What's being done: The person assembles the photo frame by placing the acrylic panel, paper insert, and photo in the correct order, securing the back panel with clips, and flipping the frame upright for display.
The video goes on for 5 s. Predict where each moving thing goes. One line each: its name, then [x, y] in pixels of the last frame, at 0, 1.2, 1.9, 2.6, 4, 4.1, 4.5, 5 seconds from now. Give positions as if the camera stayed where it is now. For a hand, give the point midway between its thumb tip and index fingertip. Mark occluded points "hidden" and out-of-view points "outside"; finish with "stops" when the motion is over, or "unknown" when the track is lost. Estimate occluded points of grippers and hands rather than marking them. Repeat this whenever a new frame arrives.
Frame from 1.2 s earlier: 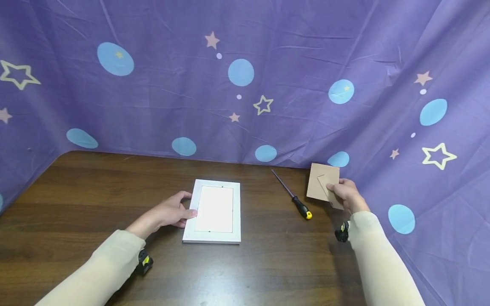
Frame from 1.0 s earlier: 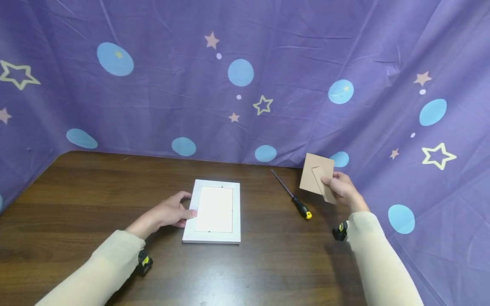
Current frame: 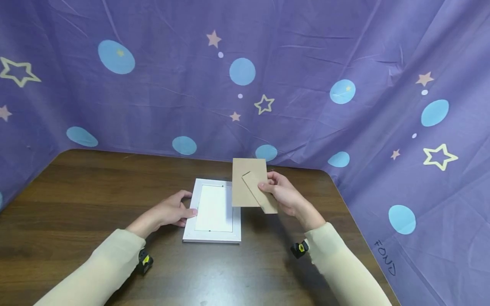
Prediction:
brown cardboard back panel: [250, 184] [218, 204] [216, 204] stops
right hand: [254, 183] [221, 199] stops

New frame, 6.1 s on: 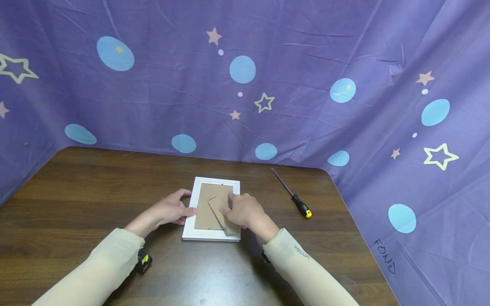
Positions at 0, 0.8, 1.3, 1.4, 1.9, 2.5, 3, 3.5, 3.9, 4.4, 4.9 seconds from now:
black and yellow screwdriver: [293, 195] [293, 195] [293, 195] [293, 195] [293, 196] [296, 195] [283, 187] [268, 186] [264, 185] [260, 179] [259, 179]
right hand: [219, 200] [220, 199] [251, 187] [263, 186] [290, 193] [292, 198] [276, 188] [259, 187] [256, 186] [253, 180] [251, 180]

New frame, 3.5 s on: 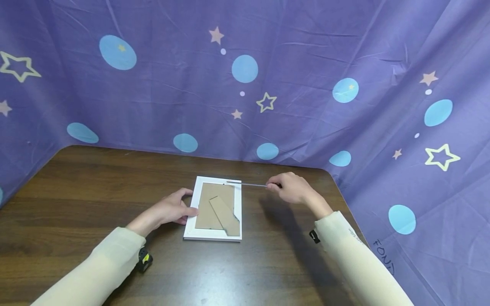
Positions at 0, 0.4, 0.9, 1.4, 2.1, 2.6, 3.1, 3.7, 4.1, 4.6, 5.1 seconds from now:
black and yellow screwdriver: [269, 186] [266, 185] [262, 179] [261, 179] [259, 181] [257, 181] [256, 183] [255, 186] [250, 194] [245, 201] [240, 209]
right hand: [260, 187] [258, 186] [255, 180] [253, 180] [250, 183] [248, 184] [245, 186] [244, 188] [241, 196] [243, 205] [239, 212]

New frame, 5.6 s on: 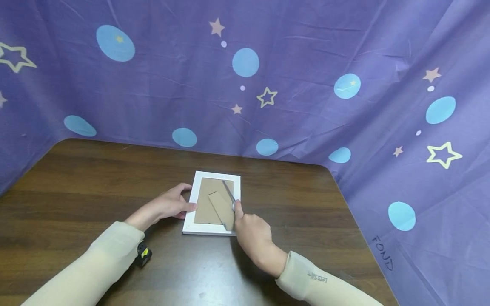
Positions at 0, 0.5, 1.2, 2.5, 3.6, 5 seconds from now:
black and yellow screwdriver: [237, 207] [237, 208] [252, 192] [214, 182] hidden [238, 191]
right hand: [236, 211] [237, 211] [243, 194] [212, 181] unknown

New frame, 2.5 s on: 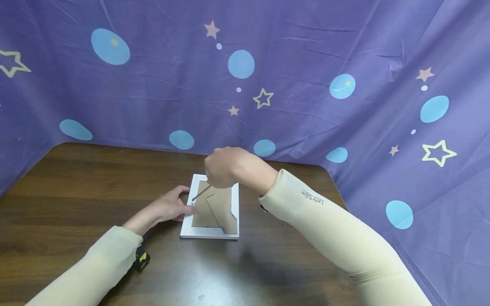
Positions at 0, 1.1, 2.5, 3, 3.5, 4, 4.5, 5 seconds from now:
black and yellow screwdriver: [211, 184] hidden [236, 192] [241, 198] [242, 202] [243, 207] [244, 209] [249, 200]

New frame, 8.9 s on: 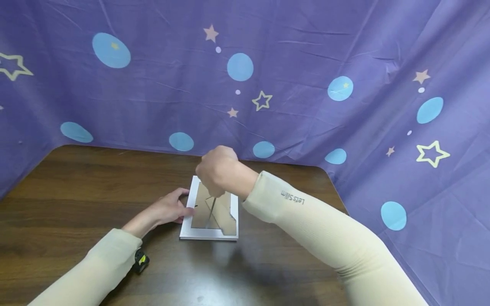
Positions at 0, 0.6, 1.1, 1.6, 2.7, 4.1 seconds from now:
black and yellow screwdriver: [215, 197] [223, 192] [233, 195] [241, 200] [248, 210] [271, 201]
right hand: [212, 187] [223, 183] [234, 193] [243, 201] [249, 214] [269, 208]

